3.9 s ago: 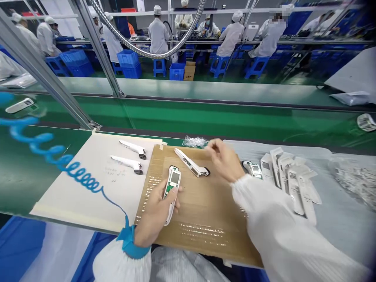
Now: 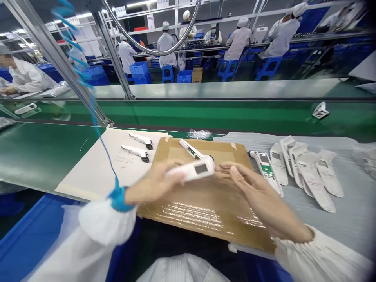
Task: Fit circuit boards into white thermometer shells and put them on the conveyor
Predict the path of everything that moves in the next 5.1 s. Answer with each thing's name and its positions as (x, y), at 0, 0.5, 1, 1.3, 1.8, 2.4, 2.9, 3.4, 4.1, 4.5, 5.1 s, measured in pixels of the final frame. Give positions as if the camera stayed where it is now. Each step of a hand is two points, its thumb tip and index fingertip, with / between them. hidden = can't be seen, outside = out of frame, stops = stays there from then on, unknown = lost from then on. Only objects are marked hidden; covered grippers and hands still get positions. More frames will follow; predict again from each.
white thermometer body with circuit board: (193, 170) (158, 107) (137, 107) stops
white thermometer body with circuit board: (194, 151) (200, 151) (216, 149) (201, 143) (179, 132) (184, 134) (199, 136) (201, 133) (219, 143) (211, 134) (206, 138)
white shell cover with window: (194, 172) (158, 130) (137, 107) stops
white shell cover with window: hidden hidden hidden hidden hidden (308, 175) (216, 133) (208, 133) (220, 143) (212, 136) (207, 140)
left hand: (187, 169)/(188, 164) (174, 112)/(173, 113) (214, 150)/(213, 154) (198, 142)/(198, 149) (184, 131)/(183, 134) (190, 133)/(187, 135) (209, 139)/(203, 139) (199, 138)/(200, 134) (216, 154)/(214, 145) (212, 145)/(204, 135) (204, 145)/(202, 138)
right hand: (228, 167)/(218, 168) (203, 159)/(201, 156) (227, 146)/(225, 145) (220, 145)/(221, 151) (225, 133)/(224, 132) (307, 181)/(332, 190) (216, 136)/(218, 136) (212, 135)/(211, 129) (232, 130)/(218, 134) (224, 125)/(212, 133) (219, 130)/(210, 134)

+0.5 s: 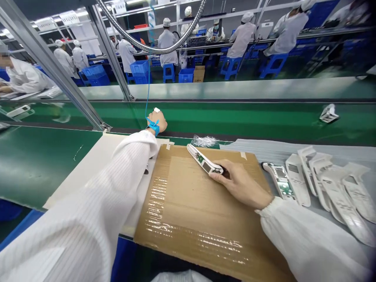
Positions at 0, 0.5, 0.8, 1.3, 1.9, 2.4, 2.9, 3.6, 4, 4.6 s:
white thermometer body with circuit board: (156, 112) (131, 115) stops
white thermometer body with circuit board: (205, 161) (225, 163) (206, 153) (181, 140) (187, 143) (205, 147) (206, 143) (228, 155) (220, 146) (214, 149)
white shell cover with window: (156, 148) (131, 115) stops
white shell cover with window: hidden hidden hidden hidden (350, 205) (230, 151) (217, 145) (231, 157) (221, 149) (214, 152)
left hand: (176, 117)/(174, 117) (222, 163)/(221, 166) (203, 152)/(203, 159) (187, 139)/(185, 142) (194, 142)/(190, 144) (217, 151)/(208, 149) (205, 148)/(205, 142) (224, 167)/(221, 154) (219, 156)/(210, 144) (210, 156)/(207, 146)
right hand: (209, 172)/(206, 167) (239, 161)/(236, 158) (230, 157)/(231, 164) (234, 140)/(232, 138) (333, 200)/(368, 215) (227, 149)/(227, 147) (220, 146)/(218, 137) (243, 138)/(227, 144) (235, 135)/(220, 143) (228, 139)/(217, 143)

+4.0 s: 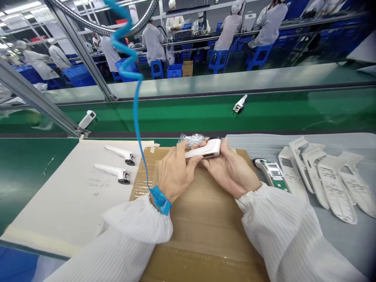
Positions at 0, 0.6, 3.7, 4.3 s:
white thermometer body with circuit board: (204, 148) (198, 152) (87, 120) (87, 120)
white thermometer body with circuit board: (120, 154) (120, 154) (165, 144) (162, 144)
white shell cover with window: (204, 153) (198, 156) (87, 120) (87, 120)
white shell cover with window: hidden hidden (288, 163) (165, 145)
left hand: (206, 159)/(195, 145) (196, 159)/(193, 148) (180, 142)/(180, 139) (184, 148)/(176, 144)
right hand: (220, 134)/(205, 143) (213, 139)/(203, 143) (292, 132)/(304, 132) (194, 136)/(195, 134)

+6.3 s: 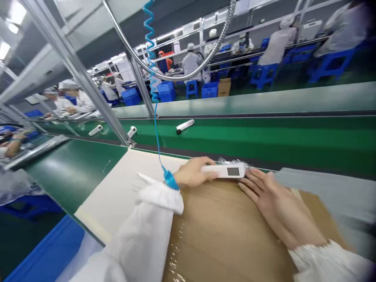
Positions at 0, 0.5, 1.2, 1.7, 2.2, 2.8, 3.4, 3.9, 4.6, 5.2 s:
white thermometer body with circuit board: (224, 170) (147, 138) stops
white thermometer body with circuit board: (185, 126) (181, 122) (249, 213) (239, 181) (201, 164) (196, 160) (210, 163) (215, 173) (214, 170) (239, 178)
white shell cover with window: (224, 171) (147, 138) stops
white shell cover with window: hidden hidden hidden hidden hidden hidden outside outside (248, 179) (242, 183)
left hand: (220, 172)/(218, 163) (188, 126)/(184, 124) (233, 180)/(243, 173) (240, 187)/(246, 189) (208, 170)/(214, 176) (202, 163)/(207, 172) (217, 163)/(218, 164) (227, 171)/(220, 170) (231, 175)/(222, 170) (234, 182)/(234, 172)

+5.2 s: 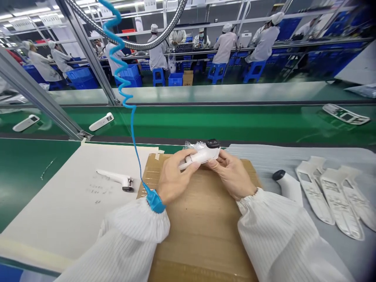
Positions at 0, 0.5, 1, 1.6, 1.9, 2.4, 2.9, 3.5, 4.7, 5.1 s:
white thermometer body with circuit board: (201, 155) (221, 162) (206, 158) (191, 156) (153, 120) (101, 123) stops
white thermometer body with circuit board: (116, 178) (116, 178) (116, 178) (116, 178) (117, 177) (119, 176) (205, 150) (187, 154) (190, 151) (186, 151)
white shell cover with window: (204, 160) (221, 166) (205, 163) (190, 157) (153, 120) (101, 123) stops
white shell cover with window: (314, 192) (314, 192) (314, 192) (314, 192) (314, 192) (314, 192) (314, 192) (314, 192) (219, 166) (196, 166)
left hand: (197, 161)/(197, 152) (217, 181)/(207, 162) (211, 167)/(199, 148) (189, 164)/(186, 155) (157, 123)/(157, 124) (118, 185)/(119, 177) (198, 155)/(196, 155) (188, 159)/(187, 159) (200, 155)/(196, 154) (189, 155)/(188, 153)
right hand: (208, 157)/(204, 149) (232, 139)/(216, 151) (216, 145)/(203, 150) (222, 143)/(212, 147) (214, 147)/(210, 149) (209, 151)/(208, 152) (220, 143)/(208, 152) (221, 157)/(222, 157) (236, 134)/(236, 136) (203, 162)/(200, 148)

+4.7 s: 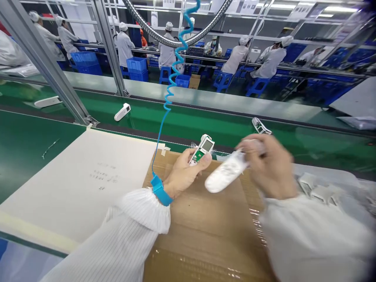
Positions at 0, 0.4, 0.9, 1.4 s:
white thermometer body with circuit board: (201, 151) (195, 150) (224, 161) (216, 160)
white shell cover with window: (230, 168) (206, 166) (224, 165) (215, 163)
left hand: (215, 155)/(206, 155) (199, 155)/(197, 152) (216, 170)/(214, 158) (214, 167)/(203, 156)
right hand: (250, 141)/(248, 143) (214, 163)/(209, 149) (240, 147)/(217, 151) (226, 147)/(211, 154)

